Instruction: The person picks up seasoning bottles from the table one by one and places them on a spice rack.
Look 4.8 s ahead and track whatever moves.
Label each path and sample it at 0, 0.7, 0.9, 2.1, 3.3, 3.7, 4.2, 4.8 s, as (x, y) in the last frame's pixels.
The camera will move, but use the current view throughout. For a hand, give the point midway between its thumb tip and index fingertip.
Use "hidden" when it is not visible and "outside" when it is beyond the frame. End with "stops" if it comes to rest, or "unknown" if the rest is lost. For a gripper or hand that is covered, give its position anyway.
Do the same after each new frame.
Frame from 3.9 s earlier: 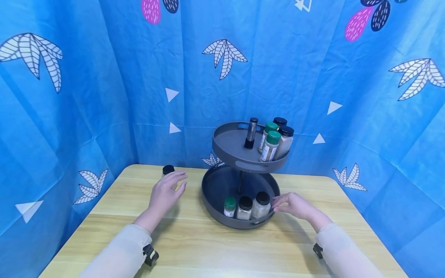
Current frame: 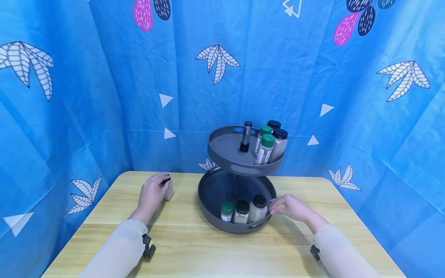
small square spice jar with black lid: (168, 188) (171, 193) (172, 193) (184, 196) (193, 198) (197, 199) (201, 199) (208, 197)
left hand: (166, 179) (170, 183) (172, 183) (183, 189) (193, 191) (196, 192) (200, 191) (207, 190)

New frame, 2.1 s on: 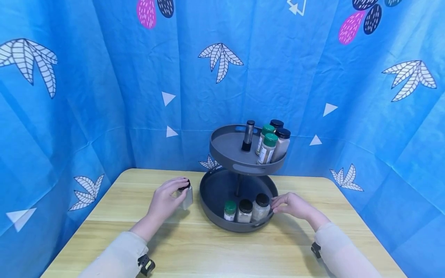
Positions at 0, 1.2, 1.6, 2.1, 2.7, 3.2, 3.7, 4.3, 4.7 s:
small square spice jar with black lid: (186, 195) (195, 197) (199, 198) (203, 198) (210, 196) (215, 196) (219, 199) (219, 203) (220, 204)
left hand: (184, 188) (195, 190) (198, 191) (202, 190) (209, 189) (215, 188) (218, 192) (220, 197) (220, 199)

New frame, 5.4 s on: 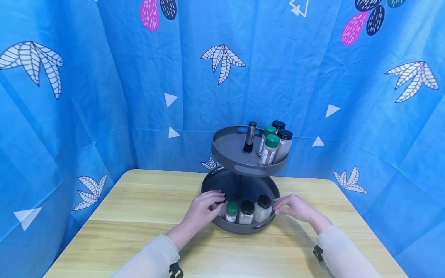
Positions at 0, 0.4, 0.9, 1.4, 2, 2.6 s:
left hand: (222, 203) (222, 204) (220, 204) (215, 206) (210, 207) (201, 198)

